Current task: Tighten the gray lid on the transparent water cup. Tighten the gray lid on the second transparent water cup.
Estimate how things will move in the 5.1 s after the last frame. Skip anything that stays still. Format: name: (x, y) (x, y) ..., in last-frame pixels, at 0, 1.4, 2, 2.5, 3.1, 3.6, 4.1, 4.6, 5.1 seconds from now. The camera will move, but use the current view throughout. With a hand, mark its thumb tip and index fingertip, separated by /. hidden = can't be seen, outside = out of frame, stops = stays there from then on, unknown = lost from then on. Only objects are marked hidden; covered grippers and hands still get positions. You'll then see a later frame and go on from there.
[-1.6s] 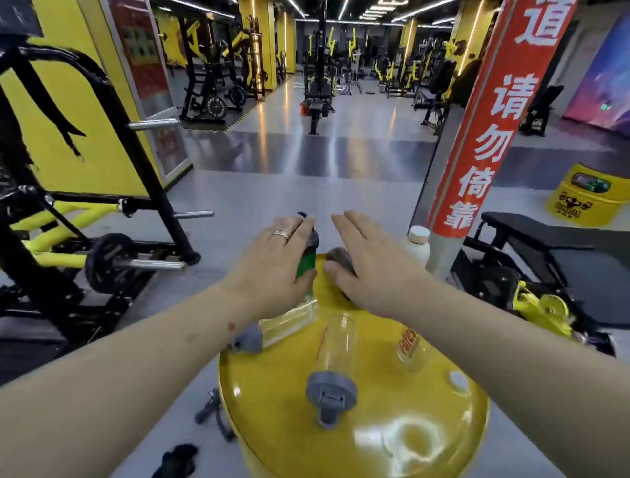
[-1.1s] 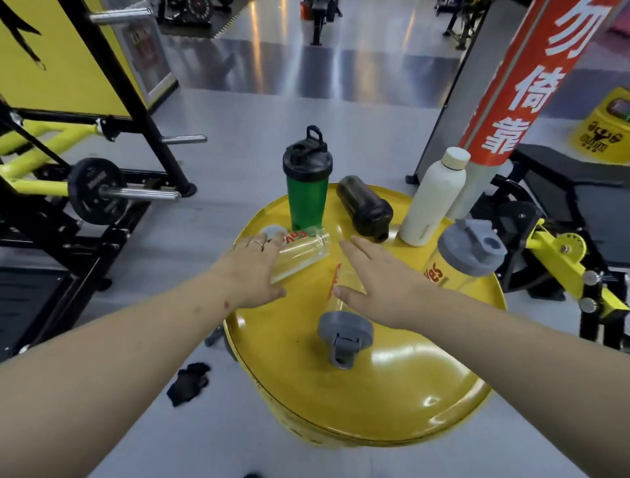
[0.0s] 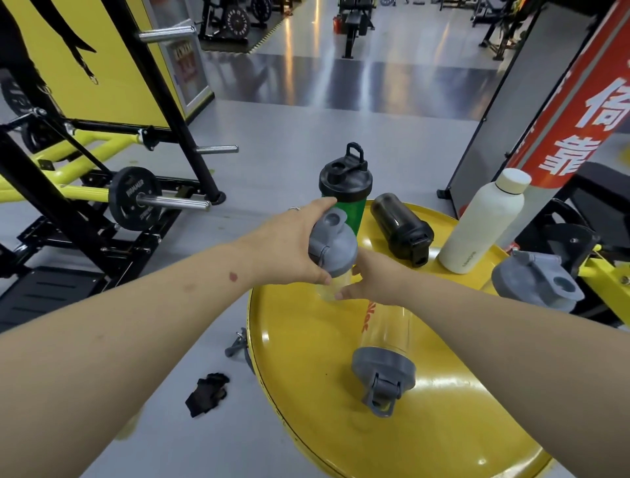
clear shaker cup with gray lid: (333, 258) (336, 271) (338, 273) (335, 276) (334, 278) (340, 271) stops
clear shaker cup with gray lid: (384, 353) (384, 353) (384, 353) (384, 353) (384, 353) (383, 340) (411, 325) (429, 304) (428, 288)
left hand: (333, 280)/(334, 199) (339, 284)/(334, 224) (336, 284)/(337, 232) (327, 288)/(339, 225) (327, 294)/(304, 215) (368, 399)/(366, 322) (406, 339)/(394, 302) (442, 313)/(429, 260) (441, 293)/(422, 263)
right hand: (332, 296)/(336, 251) (346, 278)/(342, 217) (349, 285)/(342, 244) (343, 288)/(342, 235) (356, 296)/(362, 246) (396, 410)/(385, 322) (421, 360)/(407, 293) (438, 268)/(430, 257) (441, 224)/(428, 219)

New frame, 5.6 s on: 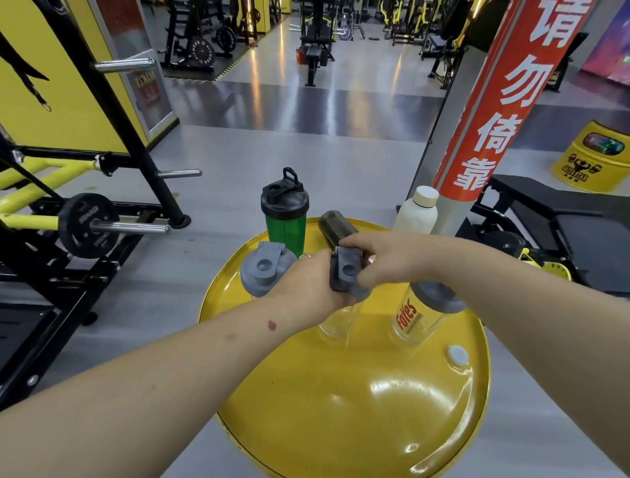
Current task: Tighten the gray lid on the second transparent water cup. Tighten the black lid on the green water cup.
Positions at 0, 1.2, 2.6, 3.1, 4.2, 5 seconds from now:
clear shaker cup with gray lid: (267, 273) (281, 294) (275, 269) stops
clear shaker cup with gray lid: (345, 291) (341, 293) (350, 316) (360, 299) (362, 299) (356, 292)
clear shaker cup with gray lid: (423, 306) (423, 306) (435, 300) (432, 294) (423, 293) (416, 300)
left hand: (355, 297)/(344, 269) (284, 307)/(291, 237) (406, 303)/(403, 235) (377, 306)/(380, 246) (387, 305)/(388, 239) (309, 215)/(292, 168)
right hand: (356, 282)/(341, 256) (350, 307)/(337, 250) (432, 308)/(422, 223) (437, 308)/(424, 251) (435, 308)/(419, 250) (343, 224)/(345, 181)

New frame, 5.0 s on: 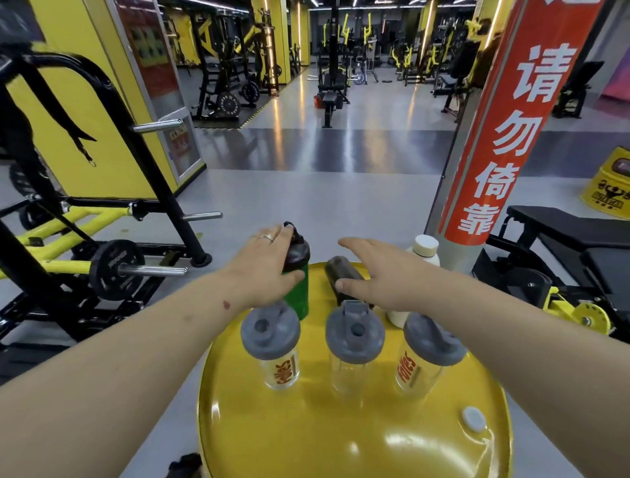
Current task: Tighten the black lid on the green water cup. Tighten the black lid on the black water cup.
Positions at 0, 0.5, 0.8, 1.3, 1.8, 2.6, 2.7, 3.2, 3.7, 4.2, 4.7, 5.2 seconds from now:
green shaker cup with black lid: (295, 274) (289, 270) (290, 269) (291, 273) (290, 272) (290, 279) (290, 280) (293, 289) (293, 275) stops
black shaker cup: (344, 277) (344, 277) (344, 277) (344, 277) (344, 277) (344, 280) (344, 280) (356, 281) (346, 276) stops
left hand: (304, 271)/(289, 225) (293, 271)/(277, 250) (303, 270)/(276, 250) (292, 282)/(277, 238) (289, 283)/(289, 241) (318, 245)/(325, 231) (318, 249)/(328, 235) (322, 274)/(324, 226) (308, 271)/(299, 227) stops
right hand: (335, 281)/(339, 237) (295, 246)/(296, 221) (308, 245)/(292, 218) (292, 280)/(294, 233) (296, 278)/(299, 235) (336, 308)/(353, 275) (335, 300)/(354, 280) (341, 267)/(358, 256) (346, 257)/(351, 248) (357, 280)/(347, 240) (350, 276)/(345, 240) (350, 276)/(344, 242)

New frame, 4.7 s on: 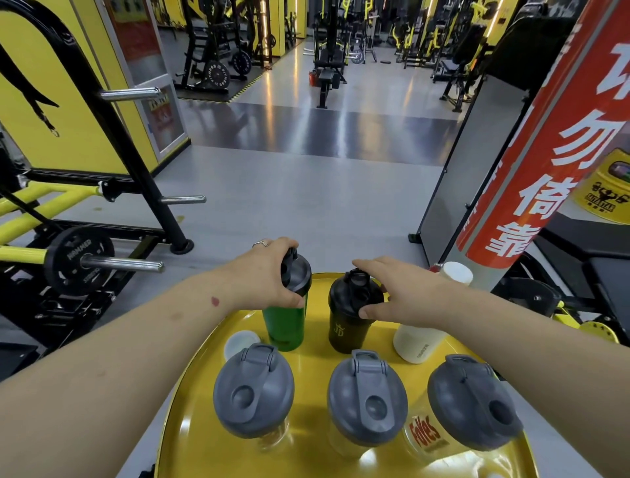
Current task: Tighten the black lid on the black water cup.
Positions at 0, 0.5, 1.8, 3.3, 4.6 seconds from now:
right hand: (359, 311)/(353, 260) (360, 310)/(352, 265) (337, 285)/(348, 259) (351, 328)/(347, 266) (350, 328)/(354, 278)

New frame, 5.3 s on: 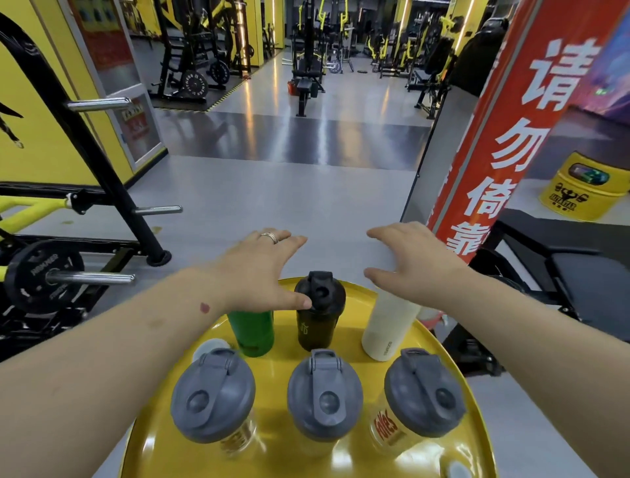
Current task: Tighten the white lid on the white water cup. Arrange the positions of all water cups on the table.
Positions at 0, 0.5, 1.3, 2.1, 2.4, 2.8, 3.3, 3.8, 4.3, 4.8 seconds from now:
clear shaker cup with gray lid: (218, 404) (218, 404) (218, 404) (218, 404) (218, 404) (233, 406) (228, 421) (241, 424) (242, 430) (244, 433)
clear shaker cup with gray lid: (324, 405) (324, 405) (324, 405) (324, 405) (324, 405) (319, 422) (317, 423) (318, 433) (328, 441) (328, 441)
clear shaker cup with gray lid: (415, 402) (415, 402) (415, 402) (415, 402) (415, 402) (415, 402) (415, 402) (415, 402) (415, 402) (409, 414)
black shaker cup: (319, 310) (327, 314) (334, 319) (327, 312) stops
white water bottle: (391, 317) (395, 310) (395, 307) (407, 335) stops
left hand: (312, 298)/(304, 231) (321, 321)/(333, 287) (329, 328)/(346, 290) (291, 339)/(304, 300) (257, 438)/(262, 332) (233, 451)/(243, 346) (234, 464)/(239, 360) (255, 454)/(257, 348) (256, 455)/(268, 336) (253, 451)/(268, 337)
right hand: (362, 268)/(368, 226) (396, 311)/(399, 267) (395, 311)/(400, 264) (354, 297)/(361, 248) (315, 372)/(325, 310) (315, 455)/(309, 363) (313, 443)/(311, 352) (313, 438)/(307, 342) (381, 438)/(391, 326) (415, 446)/(408, 355)

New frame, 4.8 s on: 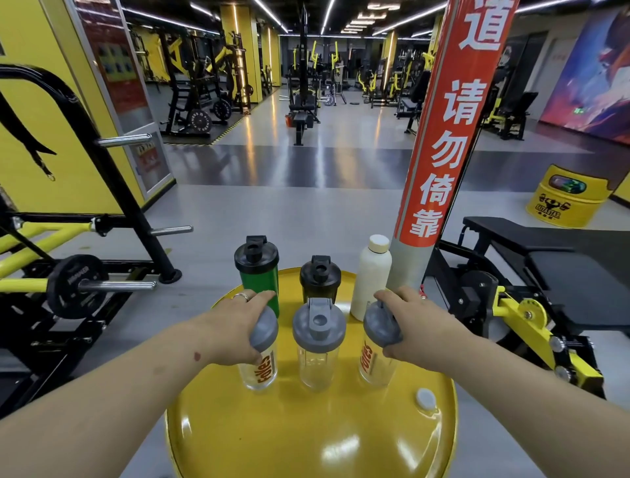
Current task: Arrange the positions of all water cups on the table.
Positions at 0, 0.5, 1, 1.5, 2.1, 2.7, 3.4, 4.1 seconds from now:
clear shaker cup with gray lid: (260, 348) (257, 348) (249, 346) (242, 317) stops
left hand: (266, 358)/(274, 285) (266, 358)/(260, 290) (260, 355)/(256, 289) (274, 326)/(255, 275) (284, 277)/(269, 240) (287, 277)/(273, 240) (366, 310)/(342, 268) (351, 291)/(328, 248)
right hand: (380, 351)/(374, 293) (375, 354)/(383, 297) (381, 354)/(383, 293) (361, 329)/(378, 284) (292, 292)/(311, 257) (296, 282)/(315, 254) (354, 272)/(378, 236) (350, 262)/(372, 225)

